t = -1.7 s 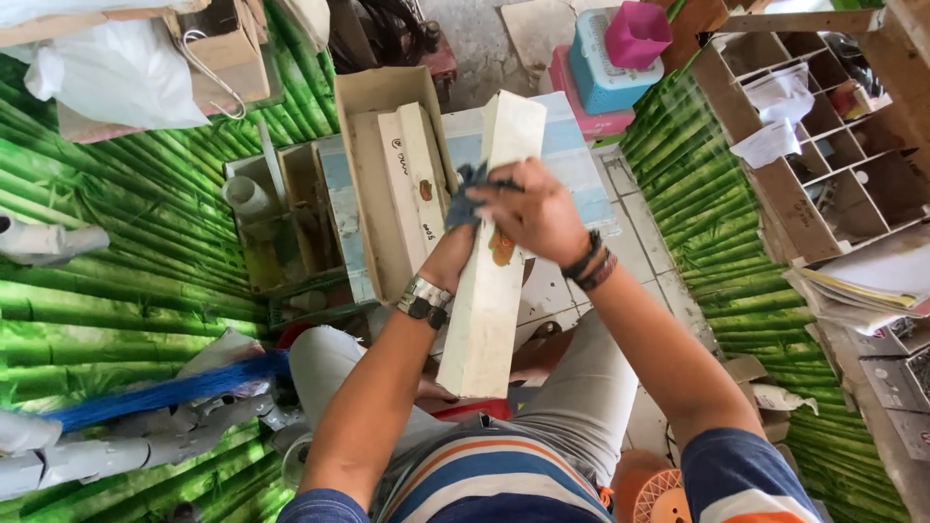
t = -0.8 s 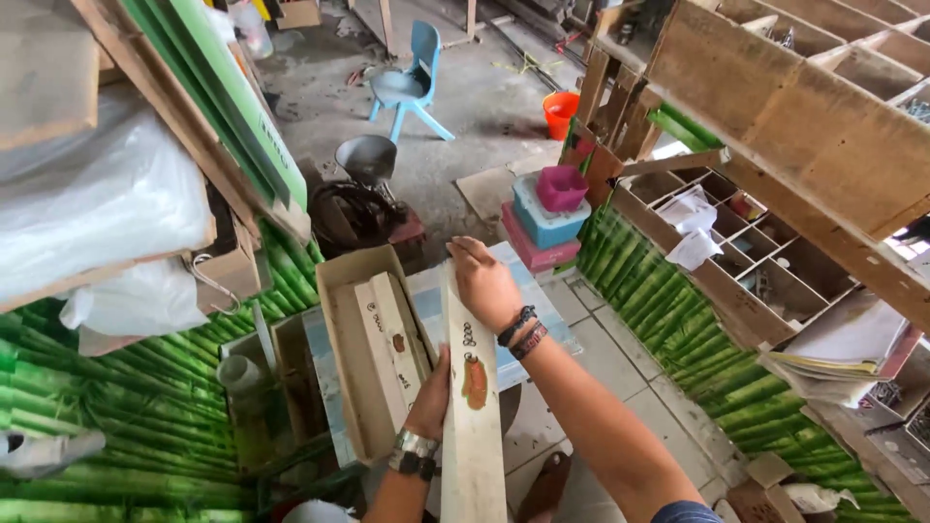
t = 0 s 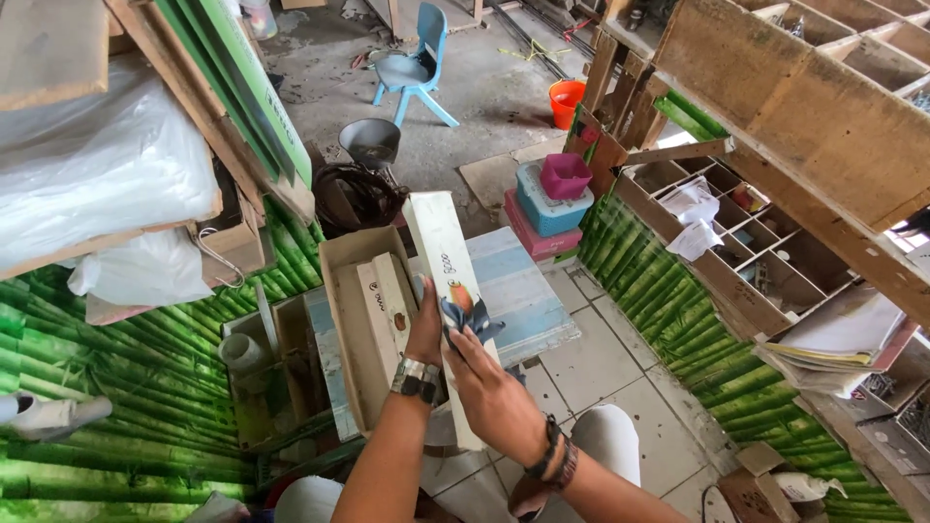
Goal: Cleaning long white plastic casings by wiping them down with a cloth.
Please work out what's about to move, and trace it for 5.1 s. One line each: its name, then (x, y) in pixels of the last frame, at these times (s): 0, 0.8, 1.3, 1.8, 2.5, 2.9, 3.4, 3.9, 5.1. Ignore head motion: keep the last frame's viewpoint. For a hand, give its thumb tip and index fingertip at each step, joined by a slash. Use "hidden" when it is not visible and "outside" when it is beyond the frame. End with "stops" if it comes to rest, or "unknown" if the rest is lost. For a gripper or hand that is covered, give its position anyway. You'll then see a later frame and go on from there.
long white box casing with orange label: (455, 312) (463, 315) (469, 331) (429, 303) (439, 313) (441, 325) (432, 331) (417, 330) (407, 322)
dark blue-grey cloth: (468, 320) (439, 365) (421, 242) (434, 286) (465, 310) (432, 313) (491, 304) (434, 329) (470, 326)
left hand: (425, 277)/(464, 272) (437, 299)/(442, 280) (450, 297)/(462, 281) (439, 278)/(398, 302) (435, 306)/(440, 300) (419, 310)/(443, 308) (422, 329)/(431, 325) (406, 326)/(403, 321) (385, 331)/(388, 330)
right hand: (474, 380)/(447, 346) (430, 340)/(417, 334) (431, 209)/(425, 203) (444, 316)/(445, 282) (479, 331)/(467, 294) (444, 320)/(428, 303) (518, 296)/(511, 275) (428, 317)/(428, 300) (485, 323)/(477, 311)

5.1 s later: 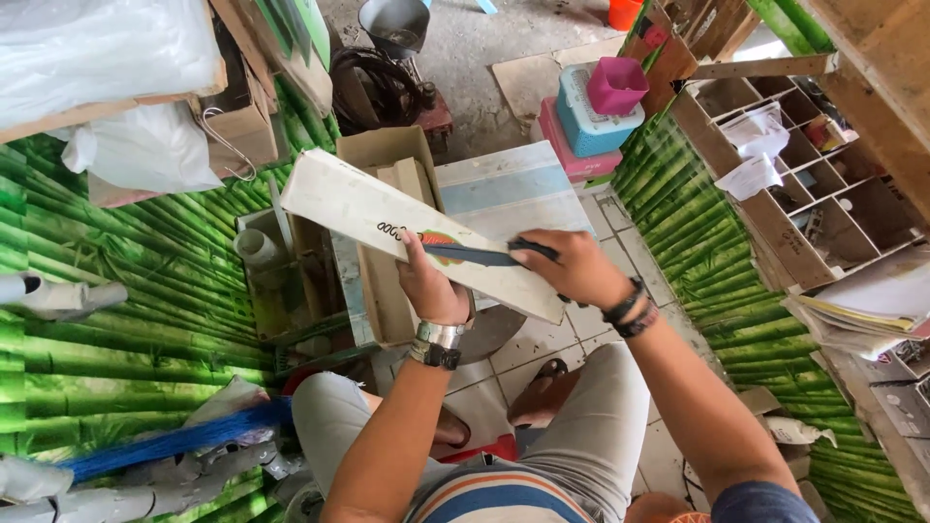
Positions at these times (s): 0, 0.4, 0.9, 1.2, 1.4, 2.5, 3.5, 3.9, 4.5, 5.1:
long white box casing with orange label: (430, 241) (433, 240) (462, 240) (462, 241) (474, 252) (496, 266) (472, 246) (463, 229) (473, 235) (460, 244)
dark blue-grey cloth: (501, 254) (547, 256) (476, 235) (454, 266) (458, 283) (432, 130) (461, 254) (516, 285) (603, 270) (596, 296)
left hand: (406, 249)/(408, 247) (414, 228)/(415, 232) (422, 228)/(459, 222) (429, 224)/(476, 217) (442, 218)/(489, 230) (470, 238)/(485, 232) (441, 212)/(474, 215) (422, 200)/(453, 191) (412, 226)/(424, 205) (395, 231)/(443, 185)
right hand: (518, 254)/(510, 238) (561, 246)/(567, 238) (478, 245)/(478, 213) (469, 286)/(456, 264) (476, 309)/(464, 297) (430, 148)/(420, 131) (465, 284)/(461, 275) (504, 318)/(500, 308) (597, 282)/(596, 283) (590, 300)/(614, 278)

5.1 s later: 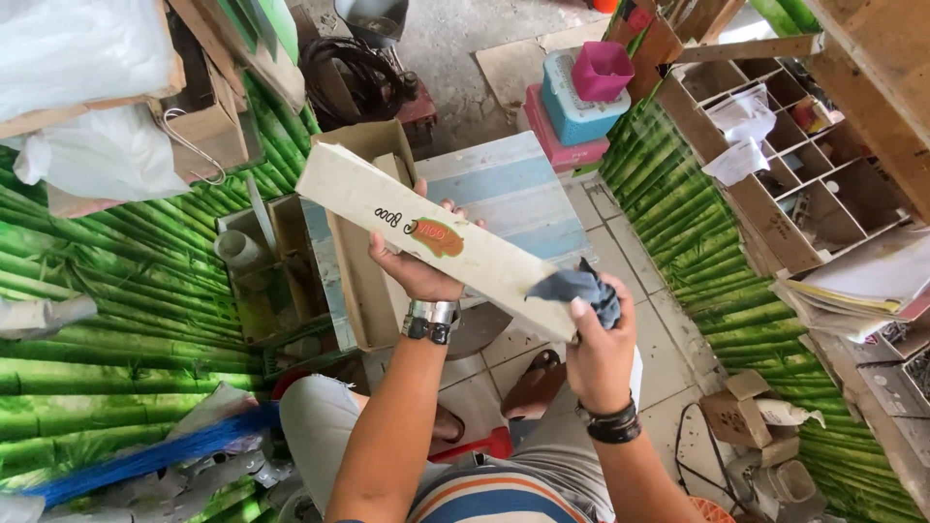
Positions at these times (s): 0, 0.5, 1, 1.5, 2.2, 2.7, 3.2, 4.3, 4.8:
long white box casing with orange label: (442, 243) (457, 237) (441, 223) (483, 241) (481, 252) (470, 225) (460, 212) (474, 255) (469, 246)
dark blue-grey cloth: (581, 292) (554, 337) (511, 354) (519, 291) (522, 126) (503, 229) (502, 289) (503, 221) (479, 271)
left hand: (373, 232)/(422, 182) (417, 210)/(433, 228) (453, 215)/(418, 194) (513, 224)/(456, 196) (509, 255)/(465, 209) (497, 200)/(439, 187) (500, 199)/(462, 215) (459, 209)/(480, 205) (445, 199)/(458, 203)
right hand: (575, 297)/(600, 273) (528, 348)/(569, 331) (532, 349)/(530, 334) (530, 242)/(504, 247) (523, 81)/(498, 75) (510, 183)/(494, 179) (476, 295)/(491, 260) (489, 214)/(490, 190) (461, 319)/(448, 281)

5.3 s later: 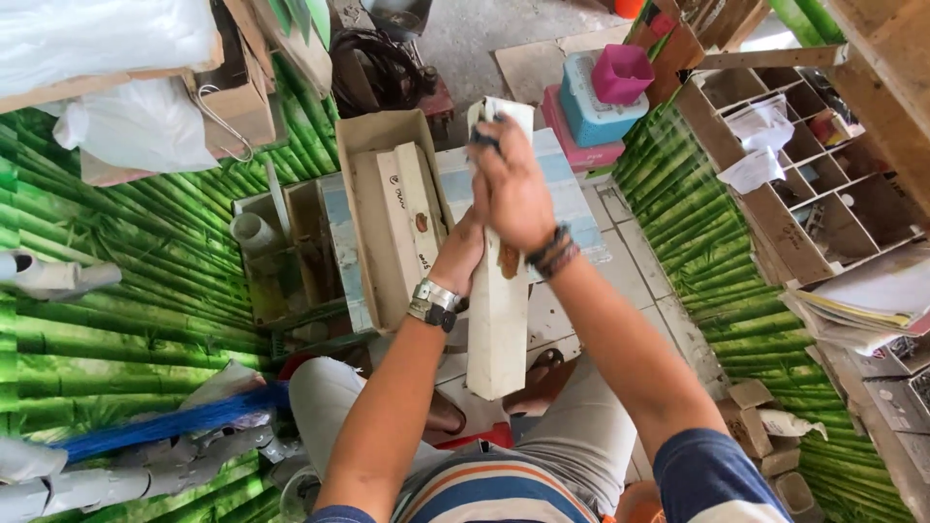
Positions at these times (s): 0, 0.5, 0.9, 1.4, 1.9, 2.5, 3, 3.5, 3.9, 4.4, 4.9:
long white box casing with orange label: (500, 250) (496, 250) (495, 249) (484, 228) (491, 239) (469, 215) (461, 219) (473, 232) (476, 258) (453, 217) (442, 186)
dark blue-grey cloth: (485, 138) (467, 177) (454, 112) (458, 152) (463, 188) (469, 284) (475, 325) (449, 242) (430, 109) (429, 167) (507, 258)
left hand: (484, 204)/(489, 193) (479, 218)/(490, 204) (476, 206)/(486, 189) (418, 172)/(467, 161) (492, 247)/(468, 177) (431, 153)/(462, 144) (418, 160)/(458, 156) (481, 194)/(467, 136) (447, 178)/(465, 171) (419, 169)/(449, 161) (440, 156)/(431, 143)
right hand: (478, 160)/(469, 145) (479, 216)/(457, 197) (456, 118)/(449, 105) (457, 201)/(442, 191) (461, 238)/(446, 206) (493, 329)/(465, 320) (495, 347)/(465, 334) (470, 216)/(446, 205) (457, 71)/(437, 48) (446, 211)/(434, 183) (501, 292)/(505, 266)

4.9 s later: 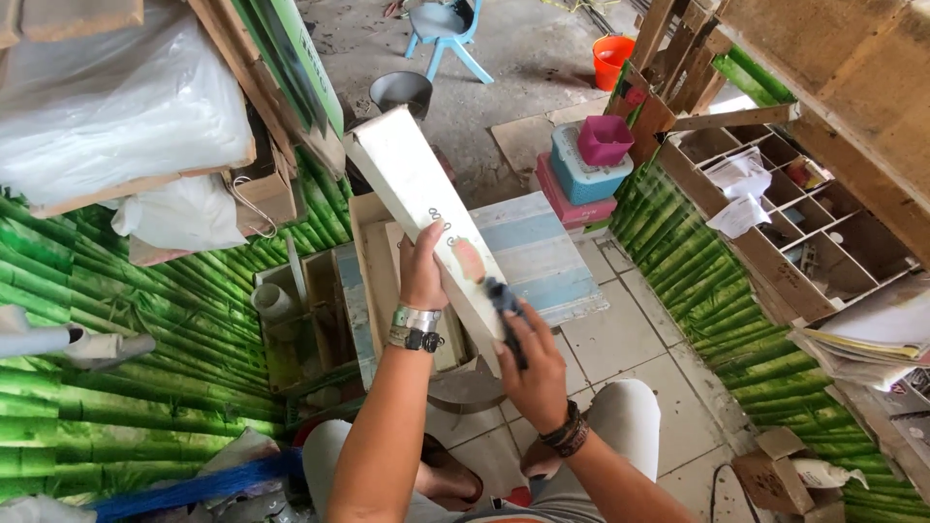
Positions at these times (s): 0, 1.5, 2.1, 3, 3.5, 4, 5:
long white box casing with orange label: (443, 247) (484, 266) (451, 284) (391, 293) (385, 283) stops
dark blue-grey cloth: (504, 308) (530, 367) (481, 225) (413, 267) (405, 265) (409, 267) (417, 279)
left hand: (440, 221)/(433, 211) (493, 242)/(470, 221) (462, 260)/(432, 241) (387, 262)/(355, 257) (392, 259)/(354, 246) (394, 263)/(365, 240) (398, 266)/(359, 227)
right hand: (501, 340)/(504, 315) (533, 327)/(517, 318) (463, 208)/(465, 205) (395, 250)/(408, 241) (396, 258)/(395, 252) (387, 238)/(395, 245) (385, 253)/(397, 251)

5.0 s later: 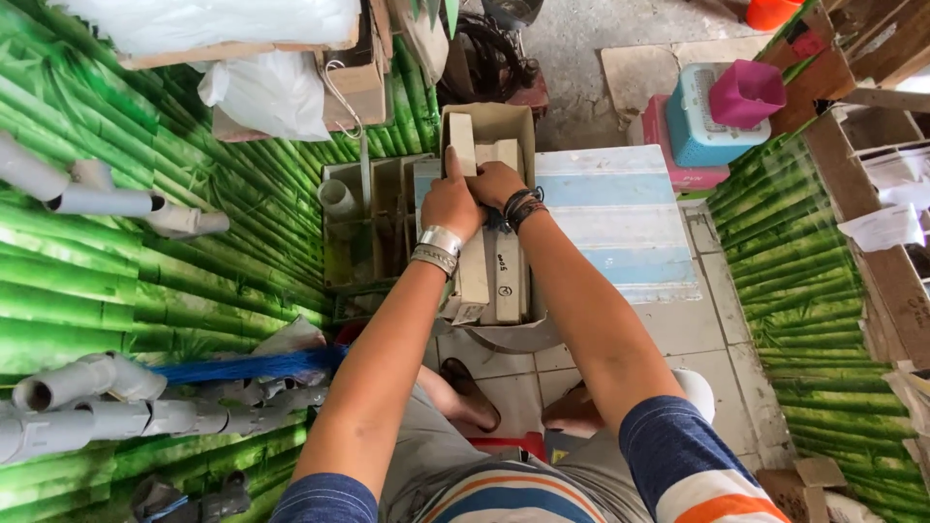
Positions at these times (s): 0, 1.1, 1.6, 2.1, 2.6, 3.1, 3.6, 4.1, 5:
dark blue-grey cloth: (491, 218) hidden hidden hidden hidden hidden hidden hidden (550, 186)
left hand: (478, 202)/(446, 149) (521, 286)/(460, 226) (509, 281)/(456, 225) (498, 312)/(459, 276) (478, 309)/(461, 283) (492, 303)/(452, 261) (475, 304)/(458, 282) (486, 270)/(467, 240) (478, 208)/(453, 185)
right hand: (464, 182)/(475, 181) (444, 187)/(480, 185) (441, 190)/(478, 170) (453, 188)/(483, 163) (451, 185)/(481, 160) (447, 190)/(478, 171) (429, 189)/(462, 171) (473, 197)/(471, 178) (543, 204)/(567, 182)

